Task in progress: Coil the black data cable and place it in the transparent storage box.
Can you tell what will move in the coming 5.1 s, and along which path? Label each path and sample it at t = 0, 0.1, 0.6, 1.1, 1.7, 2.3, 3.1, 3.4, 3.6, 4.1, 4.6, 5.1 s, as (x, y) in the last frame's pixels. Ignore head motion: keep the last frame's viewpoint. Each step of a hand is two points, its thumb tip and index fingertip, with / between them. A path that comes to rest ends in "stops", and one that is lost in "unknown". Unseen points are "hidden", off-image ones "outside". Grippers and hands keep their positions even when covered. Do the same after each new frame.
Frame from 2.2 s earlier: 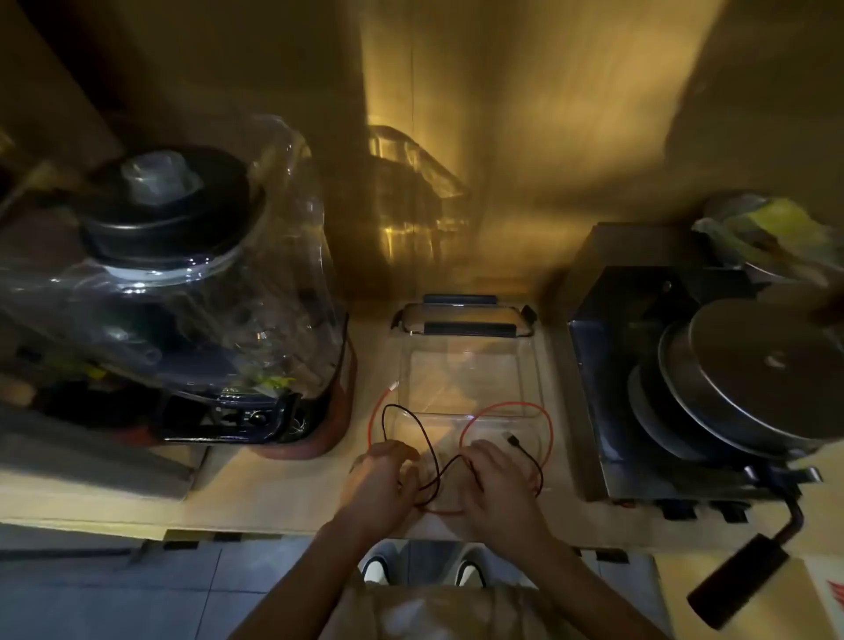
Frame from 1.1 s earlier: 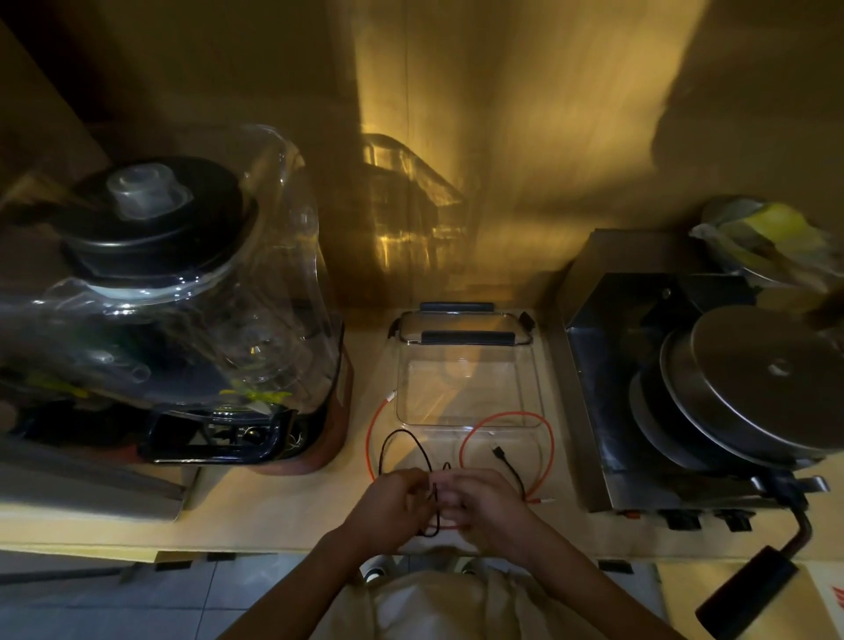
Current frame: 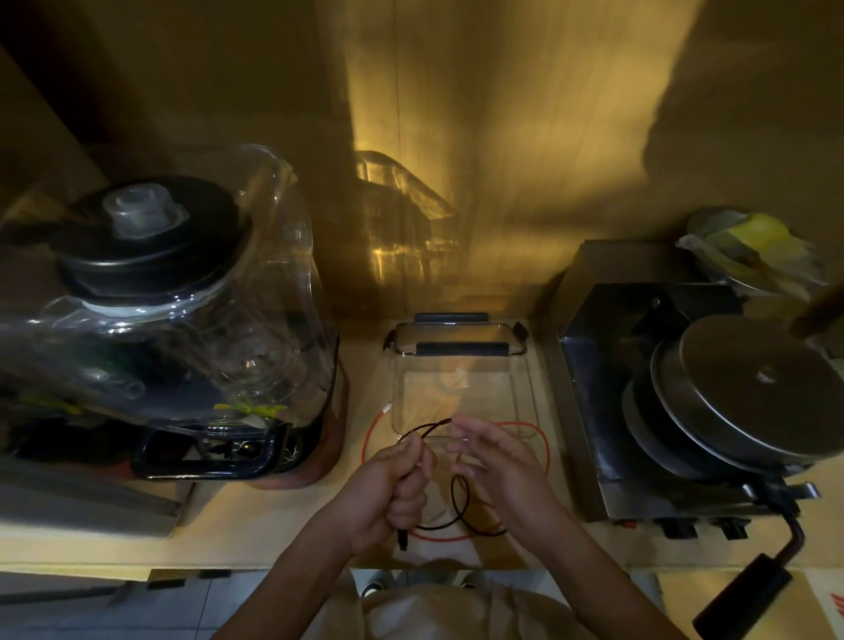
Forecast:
black data cable: (452, 482) (453, 482) (457, 461) (463, 408) (437, 496) (477, 460) (463, 456) (447, 418) (444, 397) (440, 408) (425, 474) (467, 473)
left hand: (419, 434)/(426, 469) (422, 439)/(427, 474) (364, 407)/(380, 417) (333, 362)/(357, 369) (420, 392)/(444, 391) (456, 444)/(447, 494) (444, 426)/(430, 473) (378, 389)/(364, 422) (356, 384)/(347, 415) (348, 357)/(365, 361) (379, 365)/(407, 354) (472, 456)/(475, 479)
right hand: (469, 439)/(453, 420) (461, 444)/(453, 416) (476, 430)/(477, 449) (522, 440)/(507, 435) (473, 509)/(471, 518) (513, 456)/(507, 452) (495, 436)/(485, 423) (526, 428)/(517, 419) (545, 422)/(530, 413) (520, 464)/(519, 469) (483, 507)/(479, 515) (483, 469)/(485, 484)

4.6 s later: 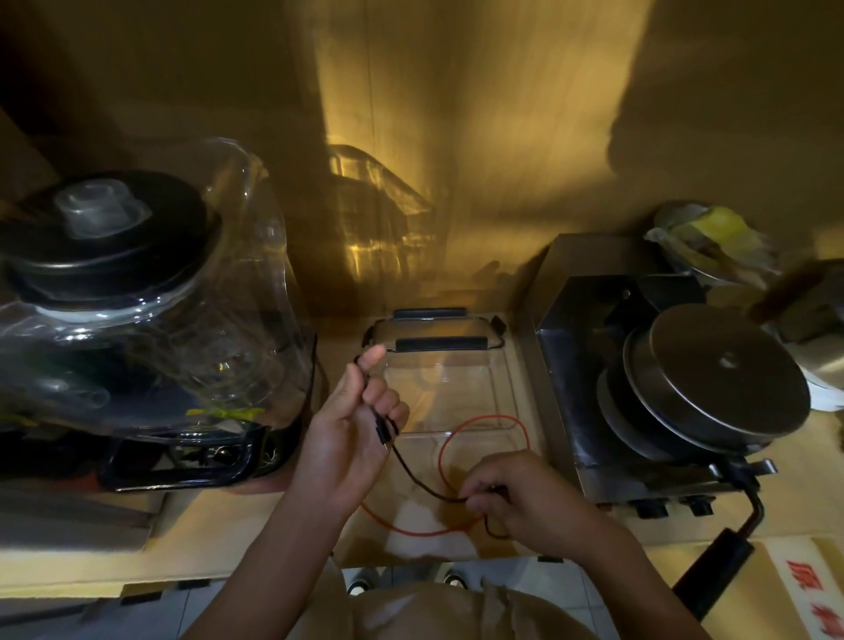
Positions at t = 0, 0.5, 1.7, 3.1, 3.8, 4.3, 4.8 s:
black data cable: (409, 471) (450, 467) (398, 399) (444, 460) (406, 447) (379, 442) (353, 457)
left hand: (359, 363)/(387, 351) (455, 450)/(459, 473) (345, 379)/(337, 421) (437, 428)/(423, 483) (385, 399)/(365, 440) (354, 400)/(337, 445) (327, 420)/(309, 470)
right hand: (467, 500)/(463, 508) (466, 463)/(469, 478) (552, 420)/(552, 420) (475, 426)/(477, 428) (444, 427)/(447, 457) (426, 423)/(399, 444) (376, 460)/(368, 470)

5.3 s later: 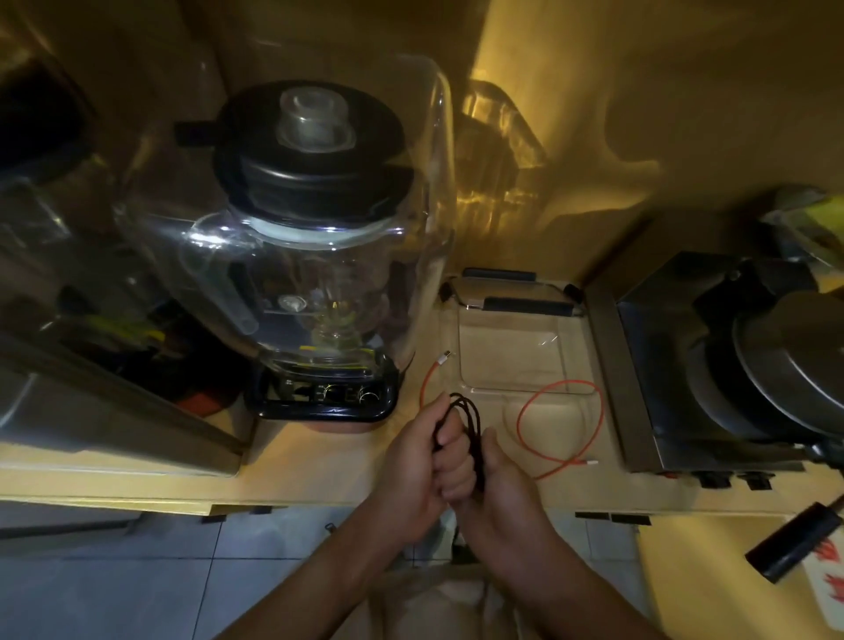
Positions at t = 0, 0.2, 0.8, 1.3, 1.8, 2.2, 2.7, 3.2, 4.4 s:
black data cable: (460, 435) (463, 439) (507, 402) (527, 359) (515, 337) (503, 344) (485, 341) stops
left hand: (448, 397)/(446, 441) (435, 396)/(453, 431) (470, 394)/(493, 400) (496, 361)/(513, 366) (493, 337)/(508, 341) (489, 354)/(501, 344) (491, 350)/(478, 345) (493, 354)/(478, 351) (504, 350)/(506, 347)
right hand: (479, 427)/(438, 431) (490, 424)/(470, 440) (546, 375)/(531, 408) (555, 341)/(547, 357) (535, 331)/(528, 346) (520, 348)/(517, 346) (502, 347)/(486, 337) (501, 350)/(483, 347) (534, 340)/(527, 336)

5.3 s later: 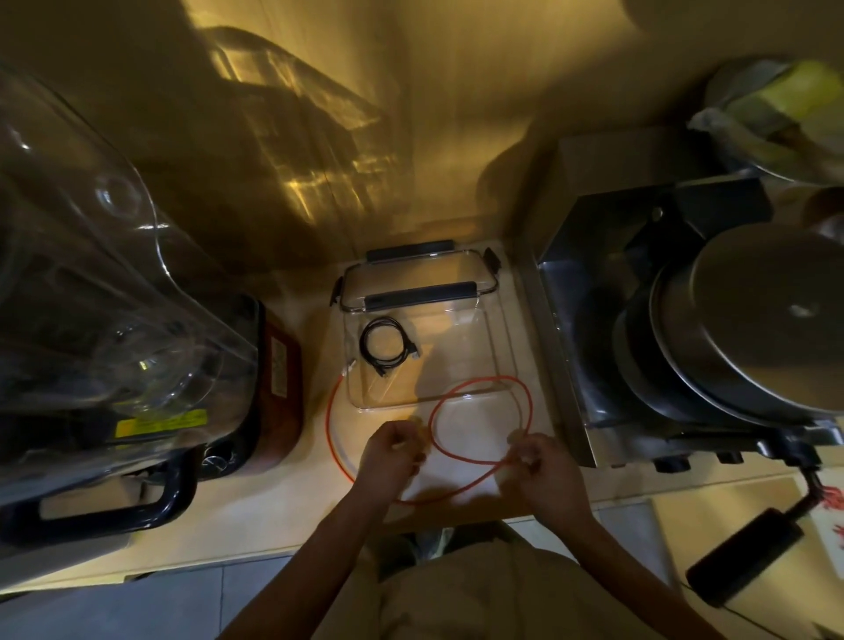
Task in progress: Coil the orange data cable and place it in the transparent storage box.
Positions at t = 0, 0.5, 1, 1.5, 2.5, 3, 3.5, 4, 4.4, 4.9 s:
orange data cable: (435, 442) (446, 449) (460, 447) (451, 454) (415, 433) (399, 440) (398, 423) (378, 396) (390, 421) (373, 487)
left hand: (420, 440)/(425, 435) (432, 448)/(437, 443) (451, 434)/(456, 432) (441, 398)/(450, 394) (371, 369)/(432, 400) (396, 389)/(436, 431) (320, 353)/(313, 383) (251, 332)/(237, 369) (283, 316)/(322, 323) (347, 328)/(375, 318)
right hand: (508, 470)/(505, 449) (509, 476)/(508, 464) (506, 439)/(503, 439) (521, 414)/(545, 396) (507, 330)/(488, 321) (505, 331)/(495, 328) (506, 348)/(498, 338) (548, 328)/(543, 322) (489, 374)/(484, 377) (455, 440)/(462, 447)

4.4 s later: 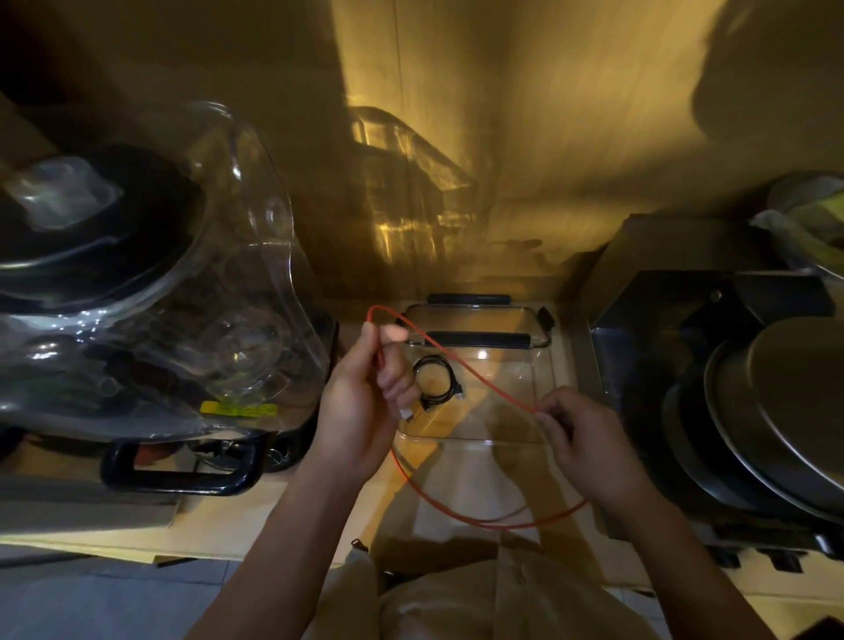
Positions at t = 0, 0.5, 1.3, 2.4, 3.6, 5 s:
orange data cable: (475, 416) (462, 456) (467, 430) (418, 386) (427, 434) (419, 389)
left hand: (374, 329)/(408, 338) (424, 348)/(447, 344) (461, 403)/(459, 427) (353, 368)/(334, 417) (408, 372)/(438, 371) (367, 357)/(356, 414)
right hand: (537, 418)/(533, 420) (501, 471)/(508, 479) (516, 424)/(510, 419) (569, 367)/(571, 395) (462, 476)/(454, 466) (559, 387)/(553, 371)

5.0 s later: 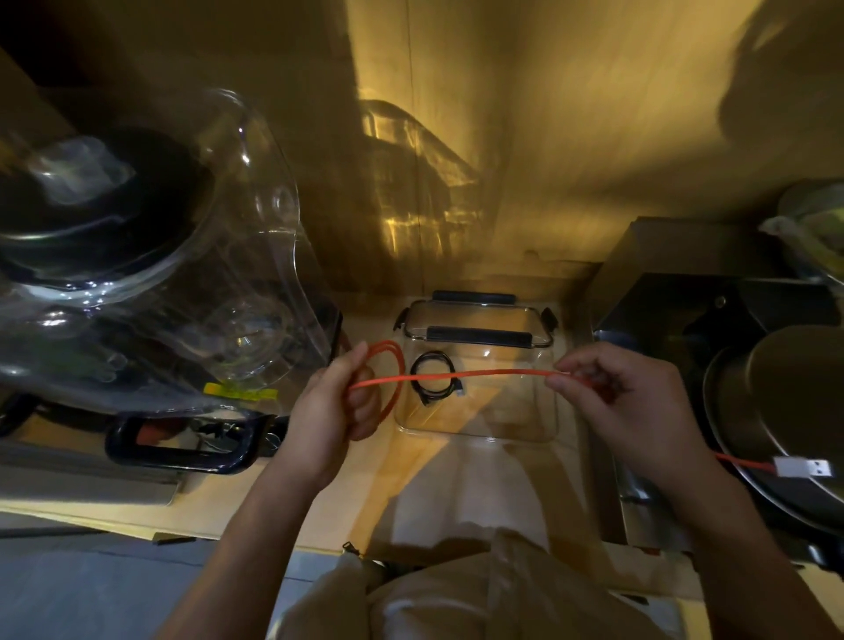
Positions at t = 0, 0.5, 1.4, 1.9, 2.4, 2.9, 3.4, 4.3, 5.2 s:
orange data cable: (415, 379) (410, 380) (398, 391) (415, 424) (431, 416) (453, 436) (443, 425) (423, 419) (481, 402)
left hand: (366, 345)/(352, 400) (356, 355)/(338, 415) (360, 355)/(374, 379) (402, 367)/(430, 398) (463, 417)/(465, 460) (456, 411)/(453, 467) (409, 381)/(390, 425) (391, 376)/(375, 415) (451, 394)/(475, 389)
right hand: (554, 383)/(549, 368) (547, 370)/(536, 371) (491, 420)/(470, 414) (454, 459)/(437, 456) (451, 467)/(457, 459) (510, 395)/(514, 386) (505, 408)/(492, 383) (462, 434)/(459, 421) (499, 408)/(490, 409)

